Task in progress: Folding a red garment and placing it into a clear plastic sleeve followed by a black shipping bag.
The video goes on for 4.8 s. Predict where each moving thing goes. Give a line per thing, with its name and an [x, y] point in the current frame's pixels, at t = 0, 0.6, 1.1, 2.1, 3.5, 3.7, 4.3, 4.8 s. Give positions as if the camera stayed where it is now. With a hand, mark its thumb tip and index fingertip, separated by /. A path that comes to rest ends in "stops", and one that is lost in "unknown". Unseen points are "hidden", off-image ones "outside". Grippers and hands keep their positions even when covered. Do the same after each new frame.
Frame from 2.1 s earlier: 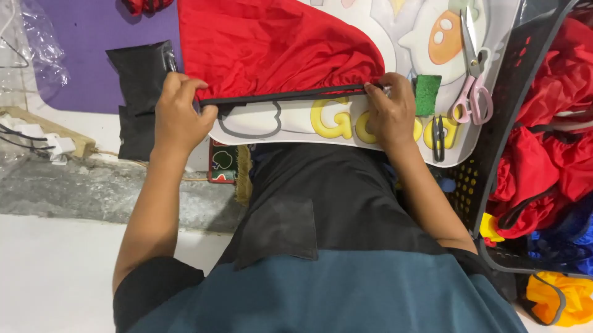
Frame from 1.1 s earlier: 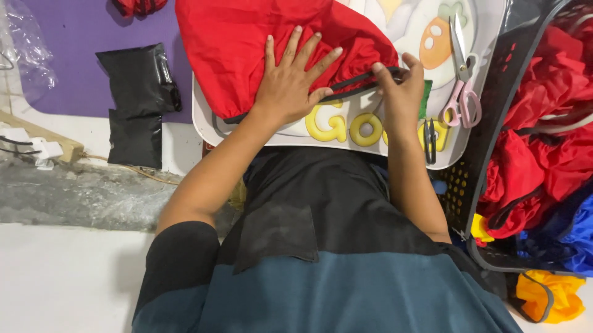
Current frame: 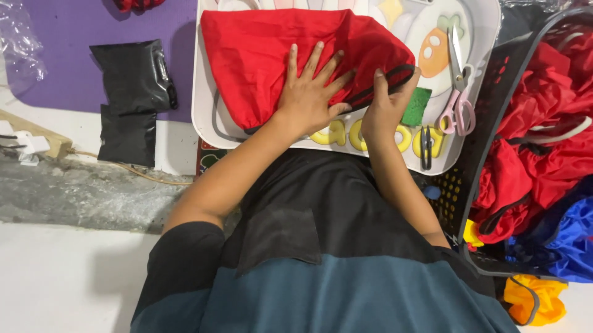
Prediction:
red garment with black trim: [296, 61] [278, 62] [278, 55] [295, 63] [278, 76] [282, 74] [289, 66] [289, 70]
left hand: [353, 107]/[354, 70] [320, 104]/[334, 82] [307, 96]/[319, 62] [322, 100]/[321, 70] [251, 53]/[252, 39] [250, 58]/[276, 33] [275, 96]/[298, 78] [293, 149]/[301, 91]
right hand: [382, 70]/[394, 64] [347, 89]/[323, 65] [296, 114]/[297, 78] [349, 77]/[365, 72] [305, 135]/[274, 121] [284, 151]/[276, 119] [295, 119]/[283, 105] [308, 136]/[305, 105]

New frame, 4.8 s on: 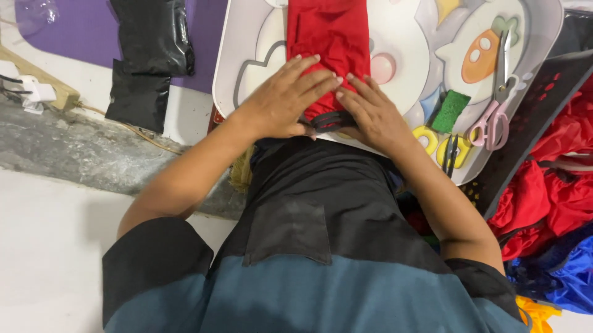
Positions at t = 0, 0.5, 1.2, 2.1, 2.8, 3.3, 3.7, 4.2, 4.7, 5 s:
red garment with black trim: [328, 54] [333, 68] [337, 62] [330, 61] [347, 65] [345, 56] [359, 63] [357, 60] [365, 51] [369, 49]
left hand: [317, 140]/[338, 79] [309, 132]/[333, 78] [329, 108]/[319, 54] [322, 42]/[323, 27] [345, 61]/[350, 19] [329, 80]/[347, 49] [347, 41]/[346, 31] [350, 63]/[332, 29] [381, 70]/[387, 23] [385, 76]/[387, 20]
right hand: [334, 128]/[339, 95] [351, 101]/[332, 72] [353, 98]/[370, 61] [347, 70]/[353, 36] [332, 109]/[350, 40] [345, 89]/[356, 36] [382, 66]/[398, 46] [385, 61]/[413, 31] [342, 75]/[349, 38] [359, 79]/[367, 34]

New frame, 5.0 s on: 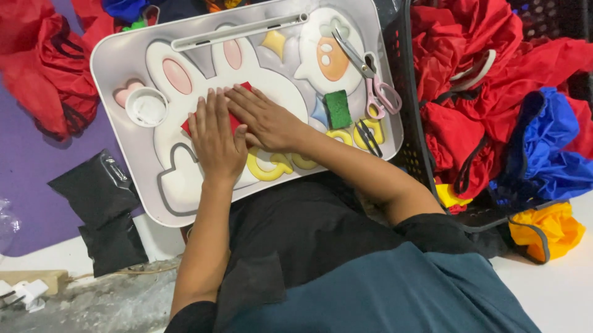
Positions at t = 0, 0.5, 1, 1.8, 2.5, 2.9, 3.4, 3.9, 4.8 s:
red garment with black trim: [227, 115] [228, 111] [226, 100] [229, 100] [235, 111] [226, 121] [228, 127] [215, 123] [225, 115]
clear plastic sleeve: hidden hidden hidden hidden outside outside outside [177, 59] [212, 89]
left hand: [245, 128]/[221, 91] [249, 113]/[236, 88] [246, 109]/[231, 80] [245, 111]/[235, 85] [256, 123]/[239, 101] [240, 125]/[239, 115] [244, 132]/[247, 126] [250, 150]/[237, 123] [201, 116]/[212, 124]
right hand: [240, 137]/[224, 103] [250, 112]/[238, 85] outside outside outside outside outside [223, 108]/[227, 77] [232, 124]/[250, 90]

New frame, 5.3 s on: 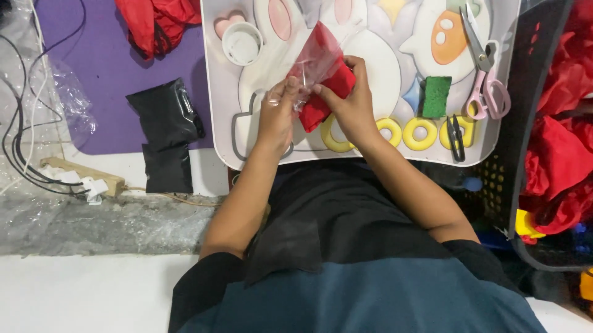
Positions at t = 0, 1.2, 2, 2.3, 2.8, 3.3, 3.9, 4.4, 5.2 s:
red garment with black trim: [321, 77] [336, 119] [338, 137] [340, 136] [393, 129] [409, 108] [387, 108] [381, 108] [364, 118]
clear plastic sleeve: [310, 51] [330, 41] [325, 68] [327, 72] [318, 67] [334, 73] [330, 75] [313, 85] [317, 84]
left hand: [294, 80]/[305, 86] [293, 97]/[287, 79] [297, 117]/[290, 99] [289, 98]/[287, 88] [307, 113]/[302, 79] [320, 92]/[313, 86] [326, 99]/[320, 92] [331, 106]/[322, 88] [313, 96]/[335, 87]
right hand: [316, 87]/[337, 64] [346, 126]/[346, 118] [331, 145]/[325, 140] [334, 141]/[329, 138] [400, 132]/[421, 110] [408, 105]/[434, 94] [396, 111]/[426, 101] [389, 110]/[415, 101] [373, 124]/[395, 101]

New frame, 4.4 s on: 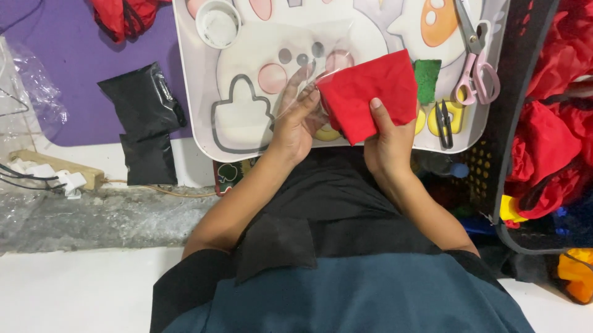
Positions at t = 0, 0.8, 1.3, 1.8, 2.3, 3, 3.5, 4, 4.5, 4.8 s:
red garment with black trim: [369, 94] [350, 105] [350, 109] [355, 114] [351, 121] [356, 147] [344, 123] [341, 107] [337, 98] [343, 86]
clear plastic sleeve: [296, 69] [299, 69] [297, 64] [294, 60] [305, 73] [305, 79] [294, 68] [300, 74] [306, 64] [328, 60]
left hand: [315, 93]/[306, 73] [295, 83]/[320, 72] [280, 81]/[305, 53] [266, 74]/[299, 51] [270, 80]/[301, 61] [276, 97]/[313, 77] [276, 101]/[296, 69] [297, 112]/[293, 74] [324, 116]/[301, 72] [320, 86]/[319, 68]
right hand: [377, 96]/[404, 86] [360, 112]/[383, 87] [358, 113]/[379, 85] [362, 117]/[379, 85] [357, 119]/[378, 79] [348, 147]/[359, 73] [348, 121]/[368, 88] [347, 109]/[362, 91] [342, 107]/[357, 86] [353, 98]/[363, 82]

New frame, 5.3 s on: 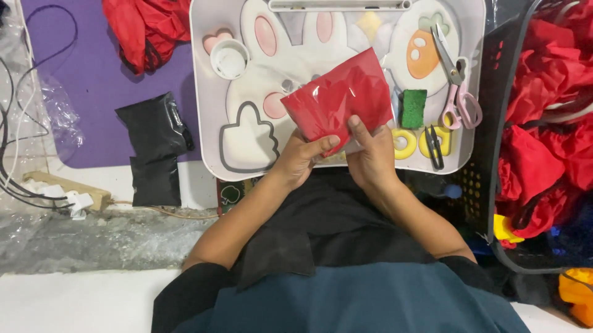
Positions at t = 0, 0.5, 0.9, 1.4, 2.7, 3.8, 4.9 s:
red garment with black trim: [338, 100] [344, 88] [338, 88] [346, 74] [310, 133] [274, 102] [328, 124]
clear plastic sleeve: [334, 93] [344, 102] [343, 100] [352, 97] [323, 142] [296, 89] [327, 100]
left hand: [345, 135]/[337, 117] [342, 113]/[319, 80] [325, 109]/[313, 79] [347, 129]/[335, 90] [304, 138]/[305, 109] [268, 104]/[259, 92] [287, 96]/[289, 104]
right hand: [351, 111]/[356, 94] [358, 104]/[367, 88] [342, 115]/[354, 93] [352, 101]/[364, 86] [319, 150]/[322, 130] [406, 96]/[404, 85] [369, 85]/[375, 106]

